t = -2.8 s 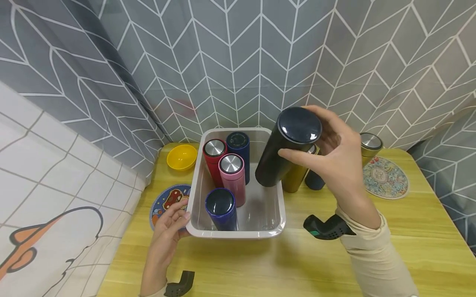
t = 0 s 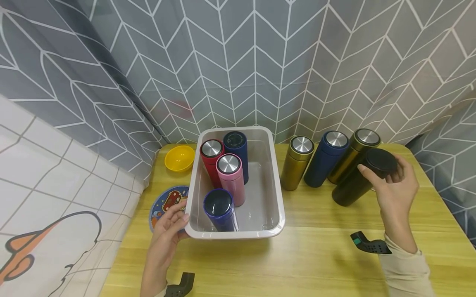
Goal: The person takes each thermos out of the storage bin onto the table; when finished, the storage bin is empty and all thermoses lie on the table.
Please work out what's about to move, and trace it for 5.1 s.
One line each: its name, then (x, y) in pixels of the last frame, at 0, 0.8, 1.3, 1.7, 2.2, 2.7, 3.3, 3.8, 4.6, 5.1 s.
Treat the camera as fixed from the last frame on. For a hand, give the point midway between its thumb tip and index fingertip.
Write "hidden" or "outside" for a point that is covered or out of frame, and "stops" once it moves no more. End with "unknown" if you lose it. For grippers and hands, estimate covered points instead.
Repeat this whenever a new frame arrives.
right hand: (374, 162) (382, 159) (396, 148) (348, 129) (292, 129) (258, 136) (244, 138) (234, 142) stops

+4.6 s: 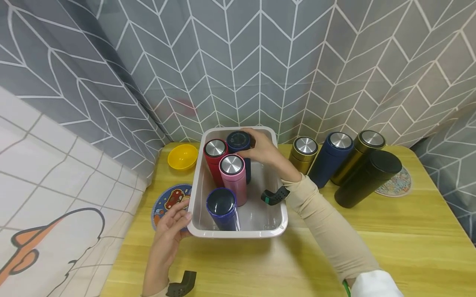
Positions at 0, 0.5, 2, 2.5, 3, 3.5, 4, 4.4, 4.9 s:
matte navy thermos with dark printed end: (241, 148) (243, 148) (272, 141) (296, 151) (331, 160) (342, 176) (340, 182) stops
right hand: (235, 143) (238, 143) (270, 126) (297, 136) (339, 145) (354, 159) (345, 167) stops

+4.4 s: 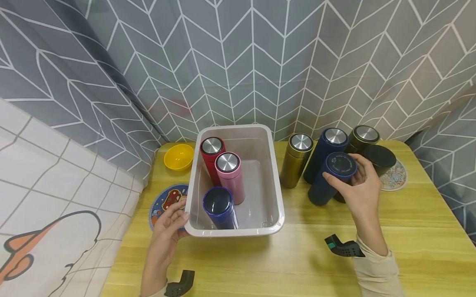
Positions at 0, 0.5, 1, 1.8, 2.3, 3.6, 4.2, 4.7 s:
right hand: (336, 166) (338, 166) (341, 163) (344, 164) (341, 165) (252, 191) (219, 204) (211, 204)

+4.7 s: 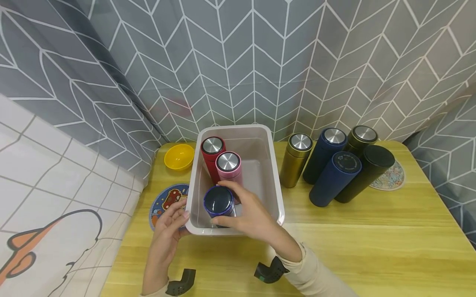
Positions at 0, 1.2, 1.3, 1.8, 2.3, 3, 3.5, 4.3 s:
glossy blue thermos with black lid: (220, 205) (222, 207) (224, 206) (235, 201) (256, 191) (311, 173) (324, 170) (307, 183)
right hand: (212, 203) (211, 209) (213, 208) (226, 199) (254, 184) (319, 155) (329, 149) (304, 162)

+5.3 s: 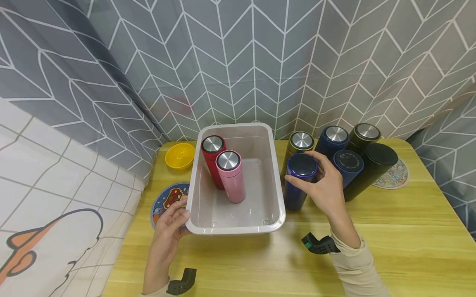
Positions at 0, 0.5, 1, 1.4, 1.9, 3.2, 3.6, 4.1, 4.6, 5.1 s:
right hand: (295, 166) (296, 165) (296, 166) (297, 168) (298, 168) (240, 159) (228, 162) (224, 165) (226, 169) (227, 169)

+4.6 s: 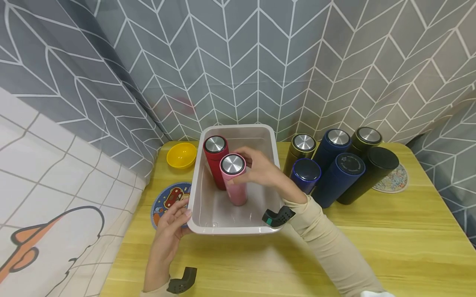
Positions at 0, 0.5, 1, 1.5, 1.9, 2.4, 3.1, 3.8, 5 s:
pink thermos with silver lid: (234, 178) (237, 179) (249, 173) (282, 173) (316, 176) (345, 191) (383, 200) (395, 192) (394, 184)
right hand: (228, 169) (230, 169) (246, 162) (283, 164) (322, 168) (355, 179) (396, 186) (409, 177) (408, 171)

